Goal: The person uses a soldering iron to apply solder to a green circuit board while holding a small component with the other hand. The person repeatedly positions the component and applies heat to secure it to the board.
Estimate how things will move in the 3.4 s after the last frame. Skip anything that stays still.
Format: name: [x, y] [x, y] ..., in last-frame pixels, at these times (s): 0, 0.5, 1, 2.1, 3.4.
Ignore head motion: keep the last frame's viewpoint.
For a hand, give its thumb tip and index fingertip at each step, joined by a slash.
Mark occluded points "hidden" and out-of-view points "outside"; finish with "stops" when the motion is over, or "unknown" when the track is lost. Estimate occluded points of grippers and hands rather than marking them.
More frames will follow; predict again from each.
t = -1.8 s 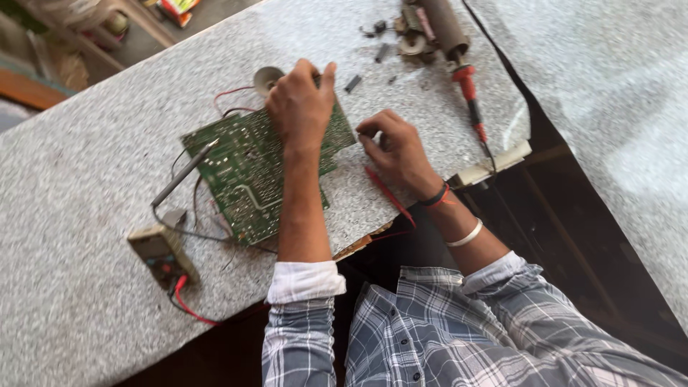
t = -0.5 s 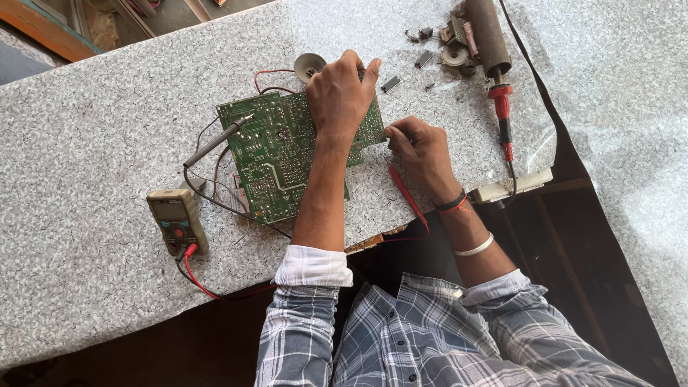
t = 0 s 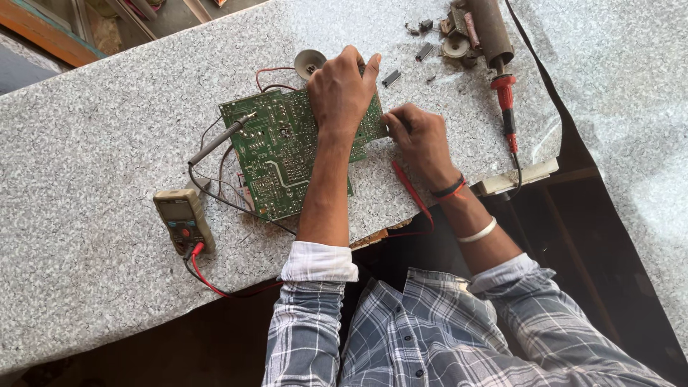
small metal component: [385, 117] [395, 122] [387, 120] [380, 98] [381, 103]
right hand: [385, 117]/[388, 117] [397, 117]/[394, 114] [391, 121]/[389, 118] [382, 102]/[383, 97] [385, 107]/[383, 104]

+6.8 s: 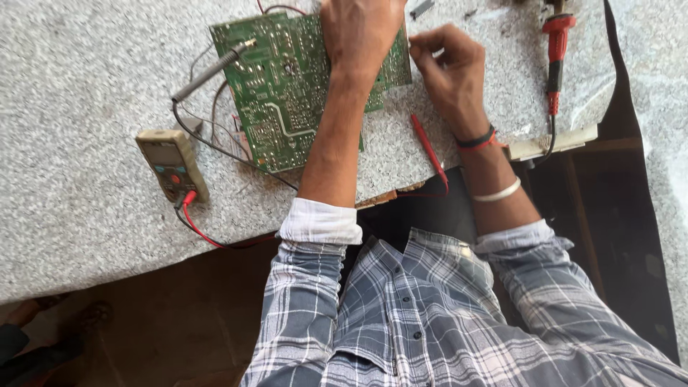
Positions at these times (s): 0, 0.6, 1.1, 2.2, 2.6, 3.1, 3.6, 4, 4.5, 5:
small metal component: [410, 42] [409, 45] [408, 28] [406, 23] [409, 33] [408, 28] [409, 37] [409, 22] [410, 34] [406, 30]

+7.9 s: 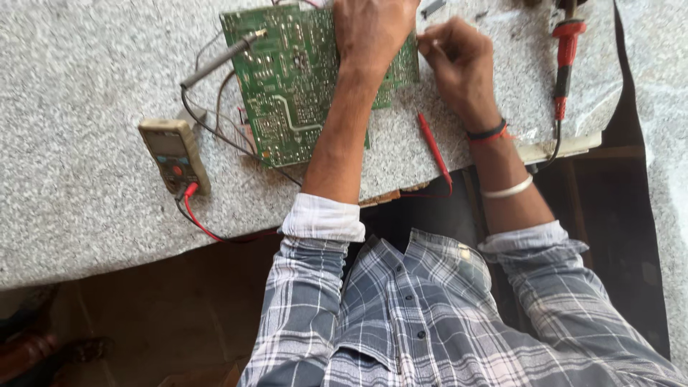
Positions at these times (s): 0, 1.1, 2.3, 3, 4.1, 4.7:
small metal component: [418, 41] [420, 39] [423, 74] [421, 34] [428, 61] [424, 83]
right hand: [422, 40]/[424, 39] [426, 45]/[425, 39] [426, 81]/[427, 76] [429, 42]/[429, 33] [437, 68]/[429, 65] [432, 92]/[428, 88]

